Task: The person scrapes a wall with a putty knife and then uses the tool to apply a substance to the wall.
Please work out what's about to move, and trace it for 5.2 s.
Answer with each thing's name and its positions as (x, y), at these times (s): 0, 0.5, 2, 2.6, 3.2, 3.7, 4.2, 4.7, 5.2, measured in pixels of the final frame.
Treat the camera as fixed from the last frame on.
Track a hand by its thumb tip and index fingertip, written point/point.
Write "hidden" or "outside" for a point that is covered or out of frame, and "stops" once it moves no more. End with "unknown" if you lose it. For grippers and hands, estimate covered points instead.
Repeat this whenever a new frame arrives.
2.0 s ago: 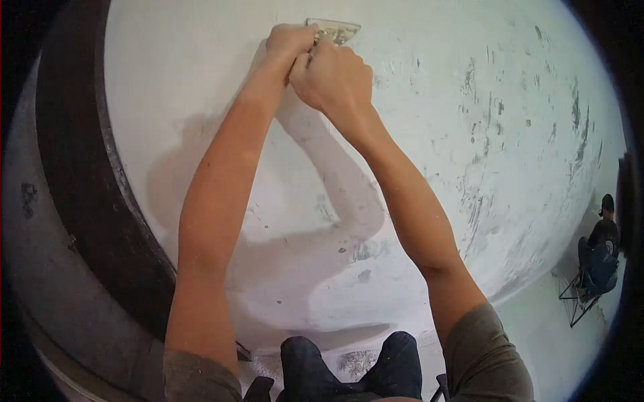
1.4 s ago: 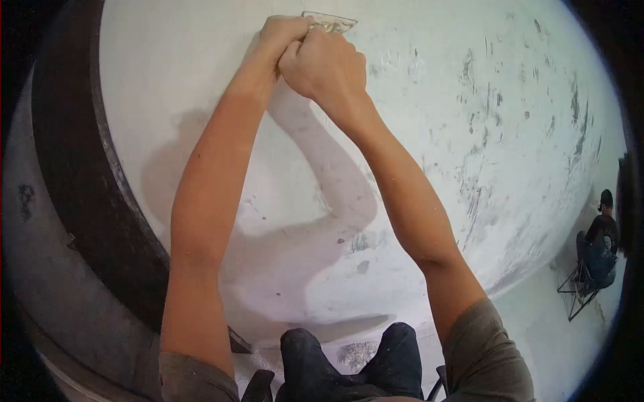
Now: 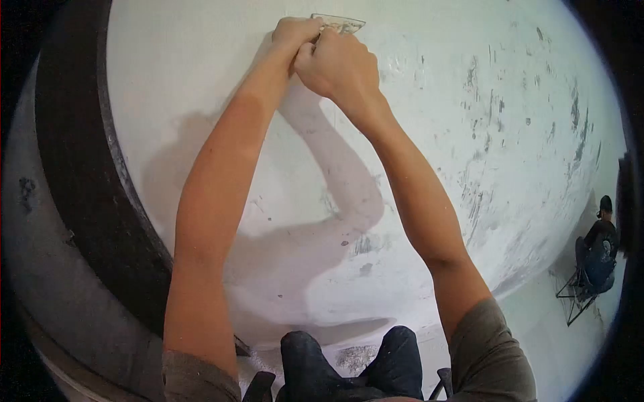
putty knife with orange wooden handle: (334, 28) (337, 23) (329, 28) (324, 22) (326, 16) (323, 24) (320, 19) (322, 20) (330, 39)
left hand: (323, 21)/(324, 32) (322, 16)/(320, 24) (314, 20)/(315, 31) (316, 12)/(323, 22) (312, 11)/(313, 20) (308, 17)/(311, 28) (307, 9)/(303, 20) (307, 10)/(313, 19) (316, 25)/(319, 36)
right hand: (313, 47)/(321, 57) (320, 45)/(328, 55) (308, 49)/(321, 57) (305, 46)/(313, 56) (306, 36)/(318, 48) (303, 48)/(312, 60) (297, 39)/(308, 49) (296, 40)/(309, 49) (310, 65)/(322, 57)

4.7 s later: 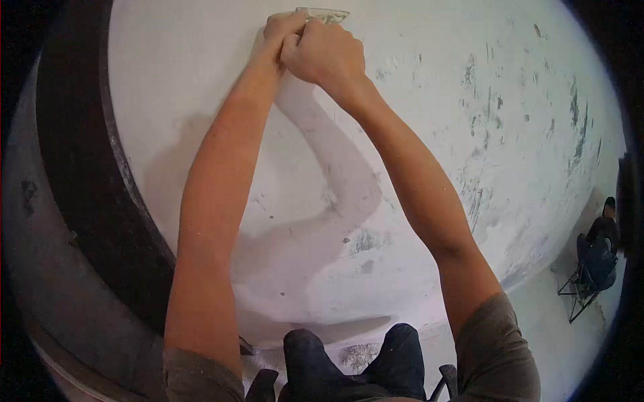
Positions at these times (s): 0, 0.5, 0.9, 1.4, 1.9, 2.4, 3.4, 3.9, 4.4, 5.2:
putty knife with orange wooden handle: (321, 20) (329, 39) (371, 249) (363, 322) (345, 331) (347, 332) (342, 336) (324, 342) (318, 344) (203, 204)
left hand: (307, 11)/(312, 19) (315, 25)/(318, 36) (356, 238)/(356, 245) (348, 320)/(352, 336) (339, 327)/(342, 337) (342, 327)/(345, 335) (337, 329)/(339, 337) (309, 331)/(314, 336) (301, 345)/(304, 343) (184, 183)/(187, 182)
right hand: (296, 40)/(309, 49) (310, 64)/(322, 56) (376, 284)/(374, 249) (369, 335)/(368, 318) (354, 346)/(354, 327) (353, 347)/(355, 345) (346, 349)/(351, 352) (335, 350)/(337, 352) (329, 350)/(323, 346) (332, 357)/(331, 357)

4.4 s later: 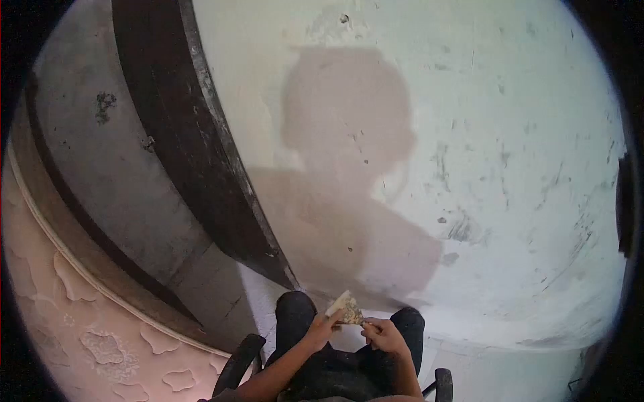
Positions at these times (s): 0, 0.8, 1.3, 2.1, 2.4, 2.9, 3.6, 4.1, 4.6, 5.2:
putty knife with orange wooden handle: (357, 319) (285, 125) (289, 109) (288, 106) (289, 105) (290, 103) (289, 105) (283, 96) (284, 105) (282, 109)
left hand: (340, 311)/(344, 310) (266, 97)/(271, 98) (271, 85)/(268, 96) (272, 86)/(275, 93) (272, 84)/(276, 91) (270, 83)/(274, 91) (271, 83)/(276, 89) (261, 78)/(267, 83) (267, 84)/(271, 90) (265, 83)/(271, 89)

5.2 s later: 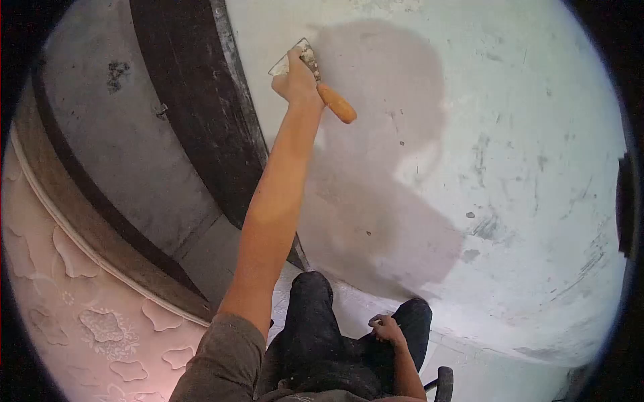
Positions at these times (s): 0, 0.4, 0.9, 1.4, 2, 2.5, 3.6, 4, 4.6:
putty knife with orange wooden handle: (314, 77) (312, 79) (315, 82) (316, 77) (317, 80) (315, 56) (320, 74) (322, 77) (321, 69)
left hand: (298, 47)/(304, 56) (299, 46)/(303, 52) (299, 51)/(300, 53) (299, 47)/(300, 50) (300, 50)/(304, 53) (297, 32)/(302, 41) (302, 47)/(307, 51) (303, 48)/(309, 53) (303, 41)/(306, 47)

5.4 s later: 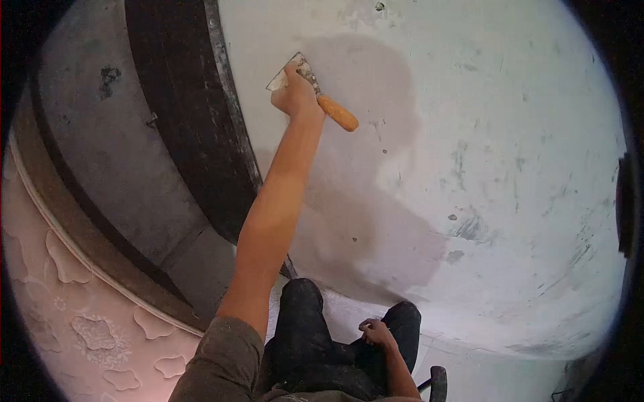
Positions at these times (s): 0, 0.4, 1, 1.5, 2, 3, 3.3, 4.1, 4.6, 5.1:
putty knife with orange wooden handle: (314, 89) (312, 88) (311, 89) (312, 90) (311, 87) (313, 87) (310, 87) (309, 87) (310, 86) (310, 120)
left hand: (295, 61)/(300, 66) (295, 61)/(298, 69) (295, 61)/(299, 68) (296, 60)/(298, 64) (297, 60)/(301, 66) (294, 61)/(298, 67) (295, 63)/(296, 74) (295, 58)/(298, 68) (291, 59)/(295, 65) (298, 85)/(303, 90)

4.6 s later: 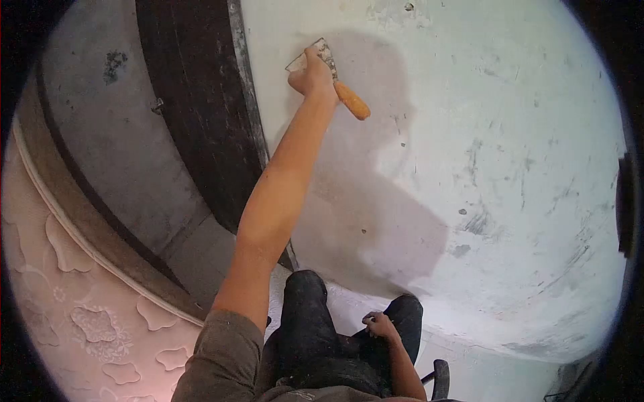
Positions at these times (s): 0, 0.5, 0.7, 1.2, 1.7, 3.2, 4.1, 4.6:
putty knife with orange wooden handle: (331, 75) (330, 109) (328, 165) (355, 296) (366, 285) (366, 58) (374, 65) (372, 59)
left hand: (313, 47)/(316, 54) (320, 74)/(325, 79) (341, 134)/(346, 141) (357, 273)/(354, 276) (354, 270)/(359, 280) (356, 291)/(349, 290) stops
right hand: (365, 320)/(365, 321) (367, 319)/(367, 320) (366, 319)/(365, 320) (364, 306)/(356, 308) (365, 289)/(360, 295) (369, 49)/(361, 60) (373, 52)/(367, 62) (377, 51)/(368, 61)

